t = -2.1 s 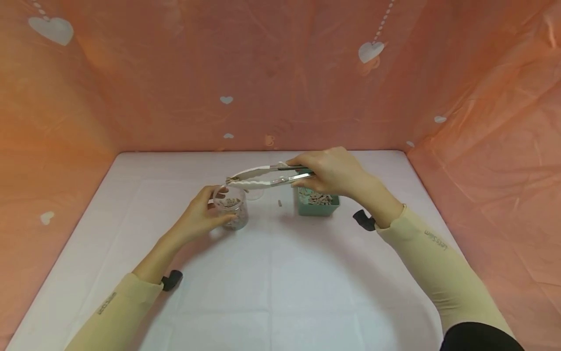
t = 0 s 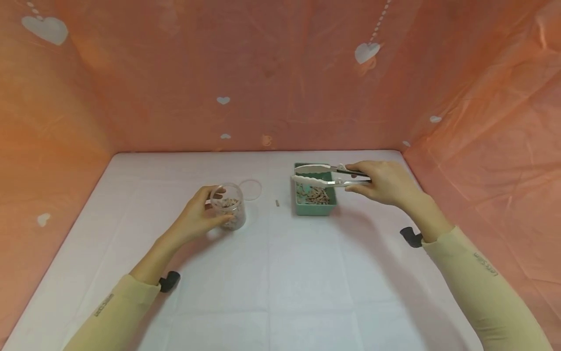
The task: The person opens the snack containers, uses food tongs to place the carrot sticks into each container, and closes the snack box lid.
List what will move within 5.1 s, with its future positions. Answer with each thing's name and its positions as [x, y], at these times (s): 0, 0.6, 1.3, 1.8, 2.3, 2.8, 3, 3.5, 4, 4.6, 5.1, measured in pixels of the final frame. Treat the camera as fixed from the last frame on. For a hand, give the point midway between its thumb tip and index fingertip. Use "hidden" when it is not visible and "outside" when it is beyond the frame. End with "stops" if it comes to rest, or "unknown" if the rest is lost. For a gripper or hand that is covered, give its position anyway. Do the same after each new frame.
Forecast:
white and steel food tongs: [333, 175] [340, 185] [333, 185] [334, 185] [339, 180] [338, 175] [335, 169] [300, 167] [262, 176] [257, 188] [256, 187]
pinch of small wooden pegs: hidden hidden hidden hidden hidden hidden [303, 171] [265, 171] [222, 183] [219, 195] hidden
right hand: [345, 179] [349, 189] [346, 188] [345, 188] [351, 183] [352, 178] [349, 173] [315, 171] [277, 179] [271, 188] [270, 187]

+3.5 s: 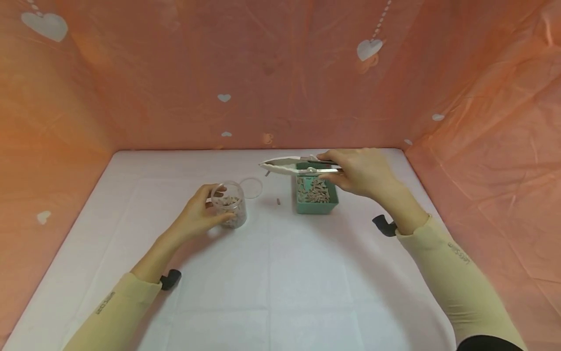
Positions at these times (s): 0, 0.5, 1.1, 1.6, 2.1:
white and steel food tongs: [302, 166] [263, 175] [258, 186] [257, 185] [268, 177]
pinch of small wooden pegs: [266, 170] [222, 182] [220, 193] hidden hidden
right hand: [317, 169] [278, 177] [272, 187] [271, 186] [282, 180]

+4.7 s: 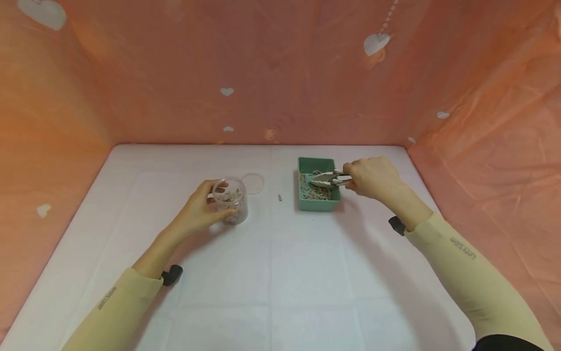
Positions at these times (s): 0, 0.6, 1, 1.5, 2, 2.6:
white and steel food tongs: [336, 179] [343, 179] [347, 173] [343, 168] stops
right hand: [347, 181] [355, 179] [361, 156] [341, 157] stops

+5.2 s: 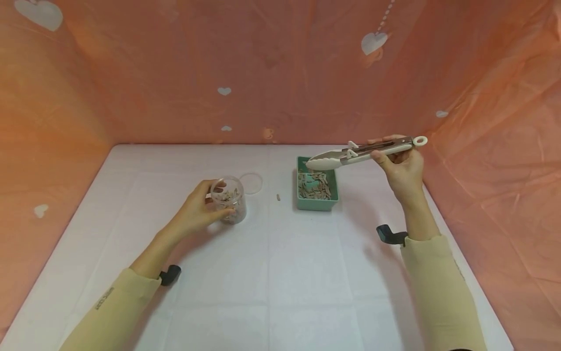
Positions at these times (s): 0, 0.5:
white and steel food tongs: [364, 153] [318, 147]
pinch of small wooden pegs: [309, 167] [260, 164]
right hand: [374, 145] [334, 138]

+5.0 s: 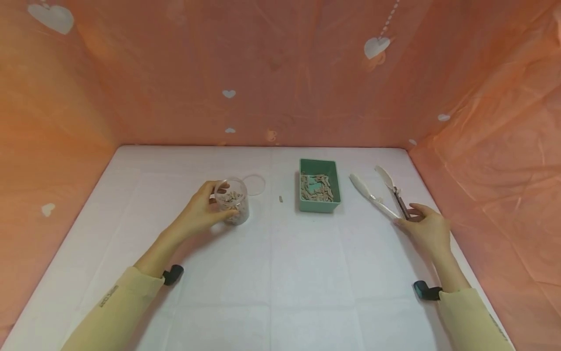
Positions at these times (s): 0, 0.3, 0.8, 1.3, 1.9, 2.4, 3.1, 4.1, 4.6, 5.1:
clear round lid: [254, 184] [254, 184] [254, 184] [254, 184] [254, 184] [255, 184] [254, 181] [258, 172] [252, 173] [235, 184]
right hand: [399, 213] [397, 215] [374, 177] [320, 158] [266, 167] [251, 178] [248, 180] [253, 168] [243, 169] [229, 184]

